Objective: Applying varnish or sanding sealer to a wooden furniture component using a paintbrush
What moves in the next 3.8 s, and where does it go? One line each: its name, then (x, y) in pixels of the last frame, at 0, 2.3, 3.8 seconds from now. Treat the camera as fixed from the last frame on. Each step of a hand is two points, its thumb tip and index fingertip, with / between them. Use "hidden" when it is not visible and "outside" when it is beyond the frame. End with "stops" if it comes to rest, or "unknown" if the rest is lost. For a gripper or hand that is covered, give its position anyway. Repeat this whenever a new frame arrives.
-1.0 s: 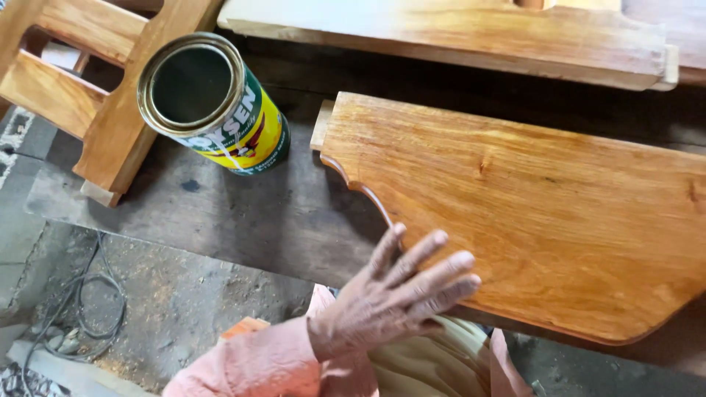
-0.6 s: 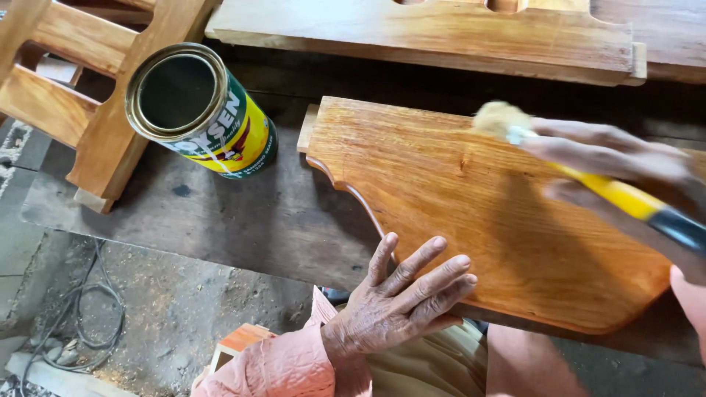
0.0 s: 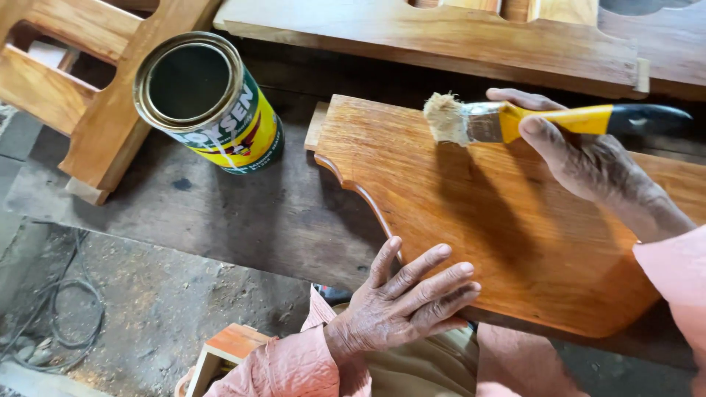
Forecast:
curved varnished wooden panel: (518, 215) (583, 82) (562, 79)
paintbrush with yellow and black handle: (541, 121) (352, 278) (416, 269)
left hand: (470, 323)/(477, 287) (603, 19)/(503, 1) outside
right hand: (530, 120)/(495, 94) (333, 260)/(321, 223) (376, 240)/(379, 226)

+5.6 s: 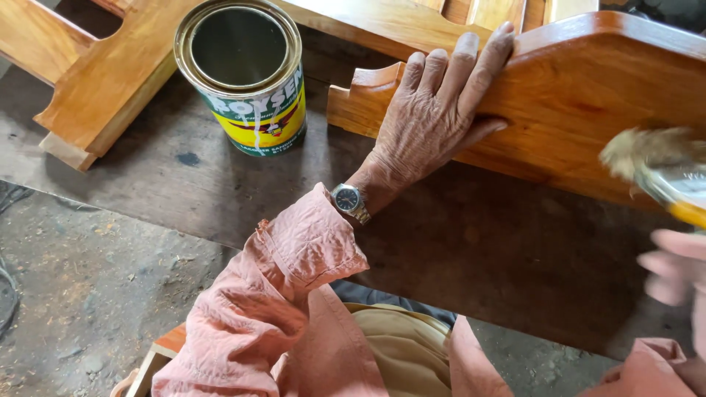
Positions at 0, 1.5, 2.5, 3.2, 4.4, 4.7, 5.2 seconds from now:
curved varnished wooden panel: (590, 105) (598, 117) (585, 122) (606, 118) (588, 115) (594, 115) (571, 115)
paintbrush with yellow and black handle: (689, 204) (668, 231) hidden (515, 193) (702, 267) outside (661, 264)
left hand: (515, 121)/(504, 34) (479, 149)/(488, 48) (476, 150)/(488, 51) (491, 150)/(478, 50) (506, 136)/(474, 45) (508, 136)/(477, 45) (423, 136)/(437, 57)
right hand: (699, 257)/(664, 240) (633, 253)/outside (703, 295)/(690, 304) (513, 222)/(550, 161) outside outside (649, 276)/(701, 248)

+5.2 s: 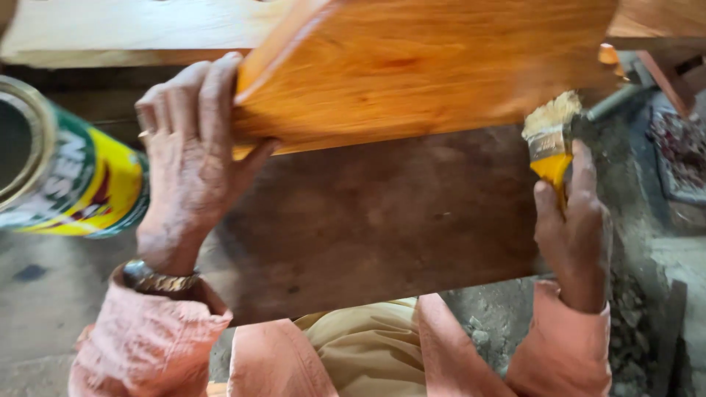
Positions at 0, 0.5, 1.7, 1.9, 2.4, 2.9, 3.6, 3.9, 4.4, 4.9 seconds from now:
curved varnished wooden panel: (403, 66) (407, 65) (412, 65) (414, 71) (410, 70) (379, 57) (374, 65) (401, 64) (414, 72) (421, 63)
paintbrush with yellow and black handle: (553, 169) (398, 196) (433, 186) (527, 178) (612, 163) (468, 180) (267, 194) (491, 151) (648, 149) (484, 147)
left hand: (275, 141)/(232, 59) (238, 153)/(228, 60) (279, 124)/(239, 80) (291, 124)/(235, 80) (294, 122)/(233, 79) (197, 94)/(207, 50) (187, 96)/(205, 44) (276, 120)/(239, 75) (287, 126)/(236, 79) (305, 123)/(253, 65)
right hand: (546, 185)/(580, 140) (397, 218)/(407, 165) (439, 204)/(436, 157) (526, 191)/(535, 149) (606, 179)/(636, 134) (463, 202)/(488, 144) (292, 215)/(263, 168) (495, 170)/(504, 115) (643, 154)/(674, 116) (492, 160)/(495, 110)

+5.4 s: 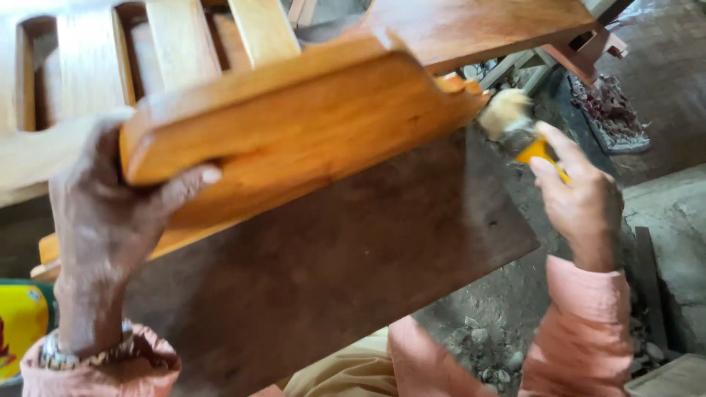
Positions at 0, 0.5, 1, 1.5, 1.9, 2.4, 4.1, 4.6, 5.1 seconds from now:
curved varnished wooden panel: (287, 138) (304, 174) (309, 177) (298, 226) (299, 221) (298, 207) (293, 137) (283, 137) (218, 153)
paintbrush with yellow and black handle: (537, 152) (596, 150) (640, 111) (559, 56) (543, 59) (558, 68) hidden hidden (428, 30)
left hand: (213, 170)/(145, 139) (240, 235)/(195, 190) (188, 240)/(191, 195) (162, 272)/(183, 239) (155, 276)/(175, 243) (152, 262)/(167, 227) (229, 201)/(164, 166) (227, 201)/(163, 166) (194, 206)/(133, 180)
right hand: (538, 160)/(546, 122) (636, 151)/(594, 143) (625, 106)/(630, 104) (593, 15)/(591, 23) (588, 11)/(587, 15) (605, 23)/(596, 32) unknown

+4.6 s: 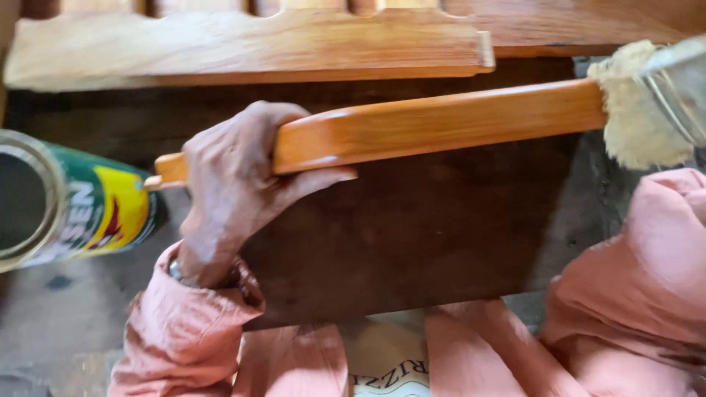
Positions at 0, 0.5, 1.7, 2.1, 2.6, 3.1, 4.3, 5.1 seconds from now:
curved varnished wooden panel: (430, 127) (370, 132) (401, 119) (416, 106) (421, 105) (431, 106) (411, 96) (409, 139)
paintbrush with yellow and black handle: hidden (591, 14) (106, 87) (107, 160) (461, 165) (587, 175) (539, 196) (627, 182)
left hand: (351, 175)/(300, 122) (322, 174)/(268, 129) (268, 173)/(207, 150) (250, 157)/(216, 139) (263, 170)/(222, 133) (290, 157)/(246, 117) (283, 139)/(234, 113) (288, 146)/(232, 128)

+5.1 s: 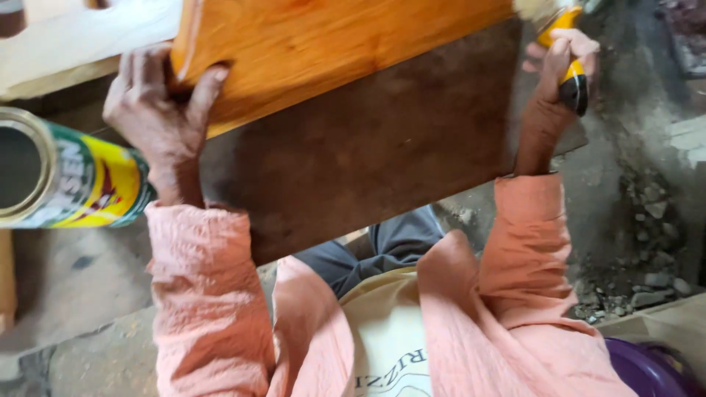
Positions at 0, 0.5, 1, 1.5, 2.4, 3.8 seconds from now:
curved varnished wooden panel: (336, 39) (320, 56) (337, 41) (343, 48) (313, 32) (301, 46)
paintbrush with yellow and black handle: (560, 33) (415, 92) (455, 83) (517, 52) (258, 129) (482, 23)
left hand: (227, 65)/(176, 63) (193, 68)/(178, 71) (170, 86)/(158, 73) (150, 99)/(148, 82) (128, 110)/(140, 79) (162, 90)/(144, 86)
right hand: (568, 48)/(561, 39) (427, 128)/(421, 114) (445, 97)/(438, 100) (519, 61)/(514, 57) (257, 141)/(254, 145) (499, 32)/(491, 29)

